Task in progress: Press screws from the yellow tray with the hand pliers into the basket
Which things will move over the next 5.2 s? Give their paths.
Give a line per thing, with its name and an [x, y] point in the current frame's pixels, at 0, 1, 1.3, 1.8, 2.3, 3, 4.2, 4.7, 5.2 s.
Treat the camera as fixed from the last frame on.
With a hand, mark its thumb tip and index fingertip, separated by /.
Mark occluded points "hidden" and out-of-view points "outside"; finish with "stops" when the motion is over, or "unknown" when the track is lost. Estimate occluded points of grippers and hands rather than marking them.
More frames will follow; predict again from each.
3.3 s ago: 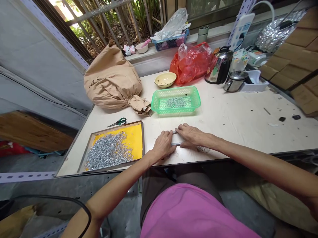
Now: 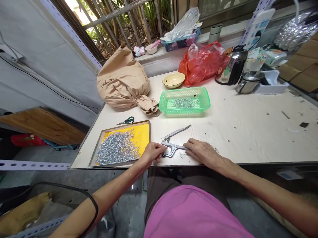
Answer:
silver hand press pliers: [173, 143] [177, 142] [177, 142] [176, 144] [176, 144] [182, 141] [173, 145] [175, 145] [177, 146]
small silver screw: [164, 149] [170, 151] [171, 151] [170, 152] [170, 152] hidden hidden hidden [144, 155]
left hand: [167, 147]/[165, 152] [172, 151]/[169, 155] [173, 152]/[170, 155] [171, 153]/[170, 156] [174, 153]/[170, 157] [183, 148]/[181, 135] [199, 164]/[199, 152] unknown
right hand: [187, 151]/[186, 150] [194, 145]/[194, 149] [194, 145]/[194, 149] [187, 149]/[180, 129] [185, 147]/[180, 134] [190, 148]/[185, 135] [182, 131]/[181, 131] [166, 158]/[169, 159] [148, 153]/[148, 155]

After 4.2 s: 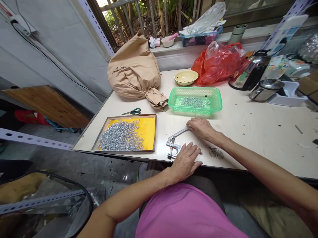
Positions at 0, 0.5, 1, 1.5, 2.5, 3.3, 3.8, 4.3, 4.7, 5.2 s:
silver hand press pliers: [177, 141] [178, 141] [181, 143] [178, 149] [177, 143] [179, 140] [179, 140] [179, 141] [185, 140] [186, 140]
small silver screw: hidden hidden hidden hidden [163, 144] [173, 148] [173, 148] [173, 149] hidden hidden
right hand: [188, 129]/[186, 129] [168, 153]/[171, 154] [153, 144]/[153, 146] [195, 108]/[193, 98] [188, 148]/[186, 148] [191, 145]/[190, 146] [189, 146]/[185, 128] [189, 144]/[187, 135] [190, 145]/[187, 136] [193, 143]/[193, 140]

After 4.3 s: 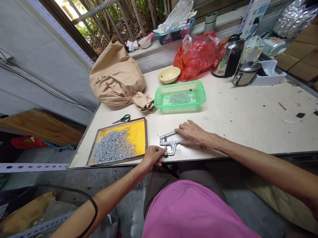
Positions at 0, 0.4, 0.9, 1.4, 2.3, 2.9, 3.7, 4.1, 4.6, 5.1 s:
silver hand press pliers: [171, 141] [176, 140] [178, 139] [171, 138] [167, 143] [167, 149] [167, 143] stops
small silver screw: hidden hidden hidden hidden hidden hidden [153, 144] [161, 150] stops
left hand: [167, 149]/[164, 155] [177, 149]/[175, 137] [180, 144]/[177, 138] [180, 147]/[180, 138] [196, 168]/[191, 149] [125, 129]/[127, 130] [151, 142]/[151, 144] [161, 150]/[161, 153] [163, 151]/[162, 155] [163, 151]/[161, 156]
right hand: [181, 143]/[178, 134] [181, 144]/[177, 135] [184, 141]/[184, 137] [182, 141]/[180, 134] [155, 153]/[156, 156] [175, 116]/[172, 109] [180, 148]/[179, 149] [181, 146]/[180, 146] [182, 145]/[180, 146] [181, 148]/[174, 127]

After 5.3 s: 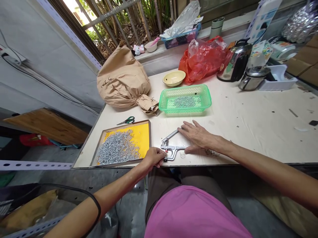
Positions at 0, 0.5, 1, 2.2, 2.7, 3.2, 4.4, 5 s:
silver hand press pliers: [172, 145] [173, 146] [173, 146] [175, 141] [169, 146] [170, 152] [168, 146] [172, 141]
small silver screw: [166, 154] [166, 155] [166, 154] hidden hidden [155, 143] hidden hidden
small silver screw: hidden hidden hidden hidden hidden hidden [133, 137] [162, 148]
left hand: [166, 154]/[165, 159] [168, 154]/[165, 160] [167, 153]/[165, 153] [185, 149]/[186, 140] [197, 164]/[194, 150] [193, 169]/[191, 155] [133, 139]/[135, 139] [163, 148]/[162, 150]
right hand: [186, 153]/[178, 130] [185, 150]/[181, 134] [185, 149]/[184, 140] [186, 141]/[183, 134] [172, 138]/[172, 139] [158, 141]/[158, 143] [174, 148]/[171, 147] [187, 144]/[186, 147]

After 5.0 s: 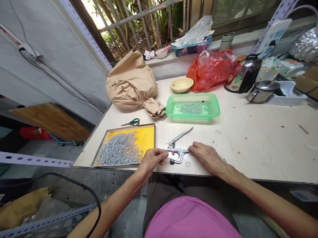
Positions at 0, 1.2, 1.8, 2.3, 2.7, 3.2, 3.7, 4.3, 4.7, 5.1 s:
silver hand press pliers: [178, 147] [179, 145] [180, 148] [179, 149] [179, 149] [180, 149] [185, 147] [186, 147] [182, 145] [175, 150]
small silver screw: [168, 153] [173, 156] [174, 158] [174, 159] [174, 160] [174, 159] hidden hidden hidden hidden
left hand: [170, 153]/[168, 155] [178, 155]/[170, 162] [181, 161]/[172, 162] [180, 161]/[172, 163] [181, 161]/[172, 163] [177, 157]/[172, 164] [186, 155]/[185, 142] [187, 149]/[184, 148] [186, 153]/[187, 144] [200, 170]/[200, 158]
right hand: [193, 151]/[192, 154] [197, 152]/[192, 153] [196, 154]/[192, 155] [190, 155]/[182, 134] [189, 156]/[182, 136] [189, 154]/[188, 142] [190, 154]/[187, 141] [190, 148]/[190, 147] [189, 150]/[187, 141] [186, 134]/[185, 134]

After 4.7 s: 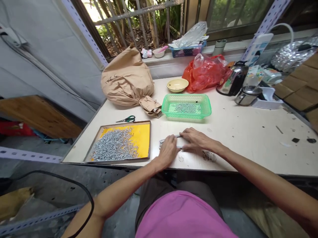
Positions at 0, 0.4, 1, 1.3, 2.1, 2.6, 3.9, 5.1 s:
silver hand press pliers: [176, 142] [169, 146] [169, 146] [172, 151] [169, 149] [170, 147] stops
left hand: [180, 149]/[180, 141] [192, 165]/[192, 153] [190, 169]/[189, 158] [171, 152]/[174, 146] [130, 131]/[131, 133] [128, 131]/[129, 133] [168, 154]/[165, 158] [166, 158]/[164, 157]
right hand: [183, 146]/[181, 138] [180, 132]/[179, 131] [162, 157]/[163, 159] [154, 126]/[154, 128] [183, 147]/[181, 147] [183, 152]/[180, 151] [186, 149]/[185, 150] [179, 151]/[180, 141]

